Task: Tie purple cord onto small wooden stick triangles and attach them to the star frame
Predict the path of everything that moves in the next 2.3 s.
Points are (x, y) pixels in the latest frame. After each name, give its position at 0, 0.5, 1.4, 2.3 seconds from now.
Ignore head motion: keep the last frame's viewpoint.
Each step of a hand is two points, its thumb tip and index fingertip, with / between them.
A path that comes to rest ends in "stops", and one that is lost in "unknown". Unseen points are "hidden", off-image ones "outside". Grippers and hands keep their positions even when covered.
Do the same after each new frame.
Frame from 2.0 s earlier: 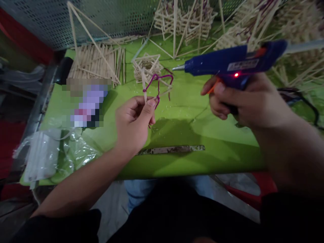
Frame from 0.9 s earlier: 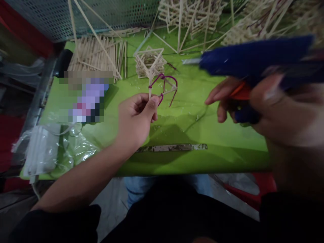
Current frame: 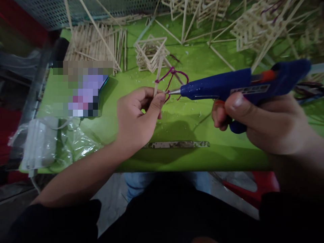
blue hot glue gun: (244, 86) (243, 88) (238, 92) (238, 91)
right hand: (227, 98)/(223, 117) (219, 100)/(221, 116) (212, 104)/(210, 112) (213, 106)/(211, 110)

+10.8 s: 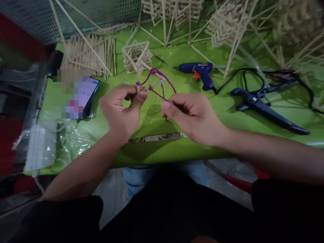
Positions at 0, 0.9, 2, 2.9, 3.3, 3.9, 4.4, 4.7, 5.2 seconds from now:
small stick triangle with purple cord: (148, 78) (164, 93) (164, 96) (170, 103) (174, 106) (174, 109) (173, 111) (174, 109) (170, 104)
left hand: (147, 88)/(144, 94) (159, 105)/(154, 111) (159, 104)/(155, 108) (169, 114)/(164, 116) (172, 119)/(160, 116) (176, 125)/(166, 121) (176, 128)/(166, 121) (172, 123)/(164, 122) (168, 113)/(160, 116)
right hand: (153, 106)/(171, 122) (157, 92)/(167, 102) (167, 104)/(162, 106) (171, 110)/(170, 115) unknown

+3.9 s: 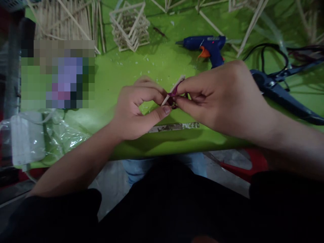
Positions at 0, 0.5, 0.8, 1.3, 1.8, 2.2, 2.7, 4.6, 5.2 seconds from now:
small stick triangle with purple cord: (176, 95) (176, 97) (176, 95) (172, 87) (159, 69) (156, 66) (145, 57) (172, 85) (176, 93)
left hand: (179, 115)/(166, 110) (178, 118)/(166, 110) (174, 112)/(164, 111) (170, 100)/(159, 103) (161, 97)/(146, 92) (158, 85)/(143, 93) (147, 73)/(137, 87) (163, 98)/(162, 101) (168, 102)/(163, 111)
right hand: (180, 99)/(180, 109) (186, 102)/(186, 107) (194, 106)/(207, 109) (179, 107)/(219, 111) (161, 114)/(175, 91) (174, 100)/(174, 105) (154, 114)/(169, 99) (162, 78)/(176, 85) (165, 73)/(185, 82)

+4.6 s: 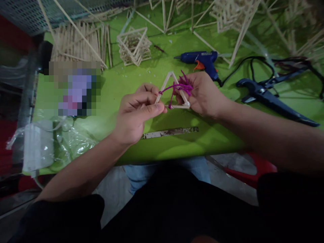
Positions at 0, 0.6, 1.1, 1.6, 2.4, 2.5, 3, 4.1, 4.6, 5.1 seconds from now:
small stick triangle with purple cord: (173, 95) (177, 101) (175, 98) (171, 92) (171, 89) (171, 89) (180, 101) (178, 100) (176, 99) (175, 96)
left hand: (165, 106)/(164, 109) (169, 109)/(166, 118) (167, 108)/(164, 113) (165, 103)/(164, 107) (166, 102)/(162, 103) (165, 101)/(162, 101) (174, 112)/(171, 111) (174, 111)/(169, 111) (169, 109)/(166, 108) (169, 109)/(165, 107)
right hand: (163, 88)/(176, 94) (166, 84)/(184, 91) (160, 92)/(179, 96) (160, 103)/(176, 105) (180, 97)/(178, 96) (187, 88)/(180, 87) (169, 108)/(174, 107) (205, 80)/(196, 73) (254, 14)/outside outside/(237, 16)

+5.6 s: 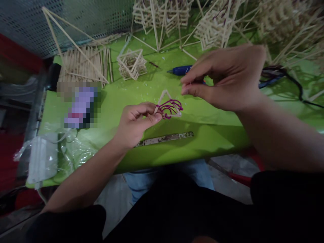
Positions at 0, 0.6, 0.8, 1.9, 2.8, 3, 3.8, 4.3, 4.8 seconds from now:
left hand: (163, 116)/(161, 116) (164, 116)/(161, 115) (166, 116)/(162, 117) (166, 118)/(164, 119) (164, 118)/(161, 121) (162, 115)/(160, 117) (159, 118)/(156, 117) (160, 119)/(154, 120) (160, 117)/(152, 121)
right hand: (177, 92)/(183, 89) (185, 82)/(176, 83) (186, 82)/(176, 76) (170, 101)/(171, 107) (180, 87)/(174, 75) (174, 114)/(168, 103) (179, 92)/(179, 92) (179, 106)/(173, 78) unknown

